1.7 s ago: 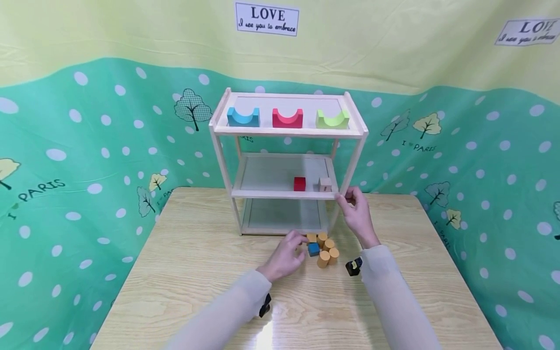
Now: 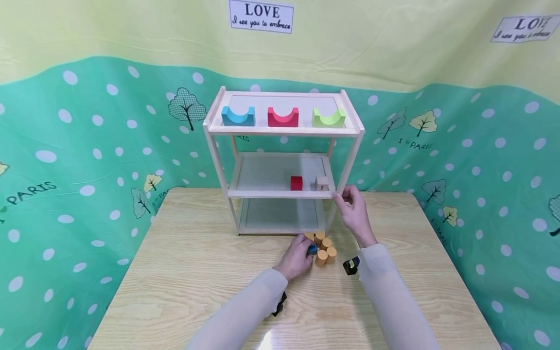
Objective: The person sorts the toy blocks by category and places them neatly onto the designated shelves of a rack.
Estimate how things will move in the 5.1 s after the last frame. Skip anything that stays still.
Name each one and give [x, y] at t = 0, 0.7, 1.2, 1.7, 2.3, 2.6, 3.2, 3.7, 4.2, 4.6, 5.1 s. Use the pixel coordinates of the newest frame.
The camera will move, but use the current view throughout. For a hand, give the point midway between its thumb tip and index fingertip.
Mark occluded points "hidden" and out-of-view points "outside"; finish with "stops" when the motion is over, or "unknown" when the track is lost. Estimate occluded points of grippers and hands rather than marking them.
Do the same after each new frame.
blue cube block: [312, 250] [312, 249] [312, 250] [308, 251] [308, 252] [308, 253] [302, 253] [293, 250] [288, 243] [283, 235] [278, 224]
left hand: [310, 252] [310, 252] [309, 252] [306, 252] [307, 252] [307, 253] [301, 253] [292, 251] [286, 245] [281, 237] [276, 225]

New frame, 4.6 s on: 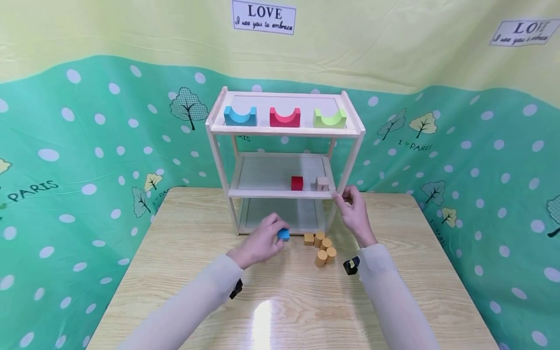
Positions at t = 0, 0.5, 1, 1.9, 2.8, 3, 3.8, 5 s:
blue cube block: [283, 234] [279, 224] [276, 207] [274, 188] [276, 183] stops
left hand: [282, 236] [277, 225] [274, 209] [272, 187] [275, 181] [275, 182] [271, 181] [271, 203]

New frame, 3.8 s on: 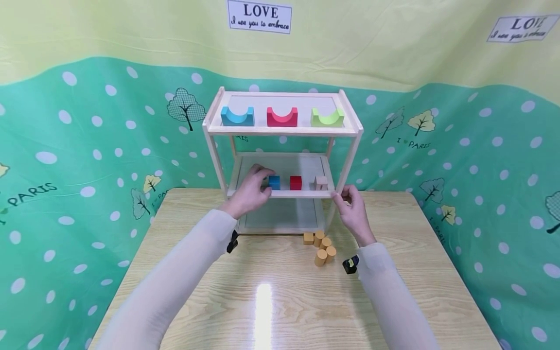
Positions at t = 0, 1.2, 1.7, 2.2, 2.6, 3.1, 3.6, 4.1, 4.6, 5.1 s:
left hand: [270, 181] [270, 203] [275, 217] [285, 227] [289, 234] [295, 237] [300, 240] [305, 241] stops

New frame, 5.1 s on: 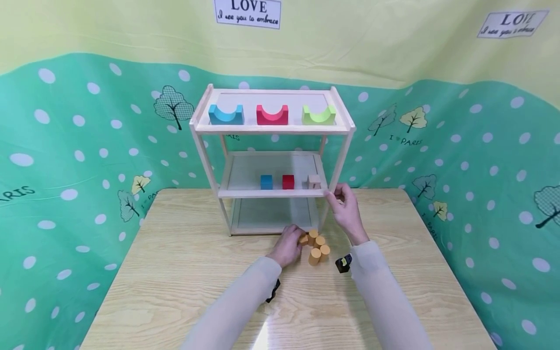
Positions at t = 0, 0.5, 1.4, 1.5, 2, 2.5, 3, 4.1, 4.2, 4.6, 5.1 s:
orange cube block: [304, 239] [299, 243] [296, 244] [296, 245] [290, 247] [278, 243] [268, 235] [247, 208] [246, 204] [246, 190] [249, 181]
left hand: [299, 242] [294, 243] [293, 246] [293, 246] [288, 248] [276, 245] [266, 239] [245, 210] [244, 206] [243, 190] [245, 180]

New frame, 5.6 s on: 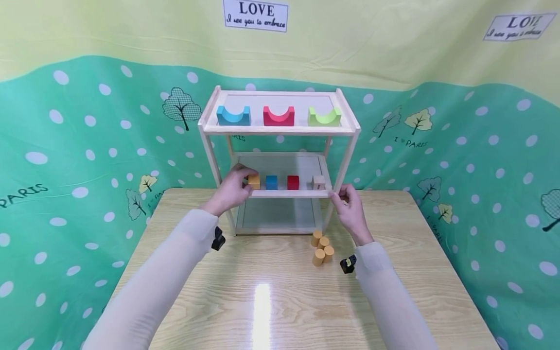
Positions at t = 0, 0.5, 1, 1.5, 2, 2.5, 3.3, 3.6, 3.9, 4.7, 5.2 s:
left hand: [251, 180] [251, 180] [246, 178] [244, 185] [250, 199] [265, 215] [285, 235] [293, 245] [298, 250] [310, 255] [318, 256]

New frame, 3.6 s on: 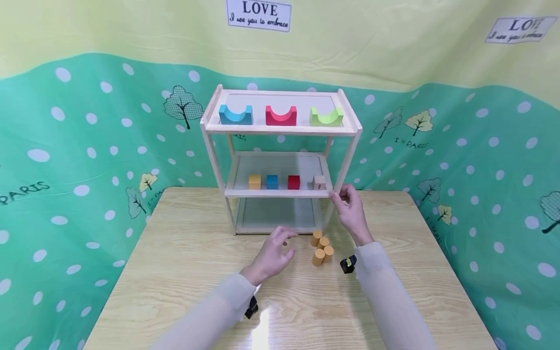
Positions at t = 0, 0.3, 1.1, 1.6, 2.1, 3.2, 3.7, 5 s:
orange cylinder block: [318, 257] [318, 257] [318, 257] [320, 256] [320, 255] [320, 255] [317, 254] [302, 234]
left hand: [293, 244] [299, 250] [310, 255] [318, 256] [318, 256] [318, 258] [316, 257] [299, 235]

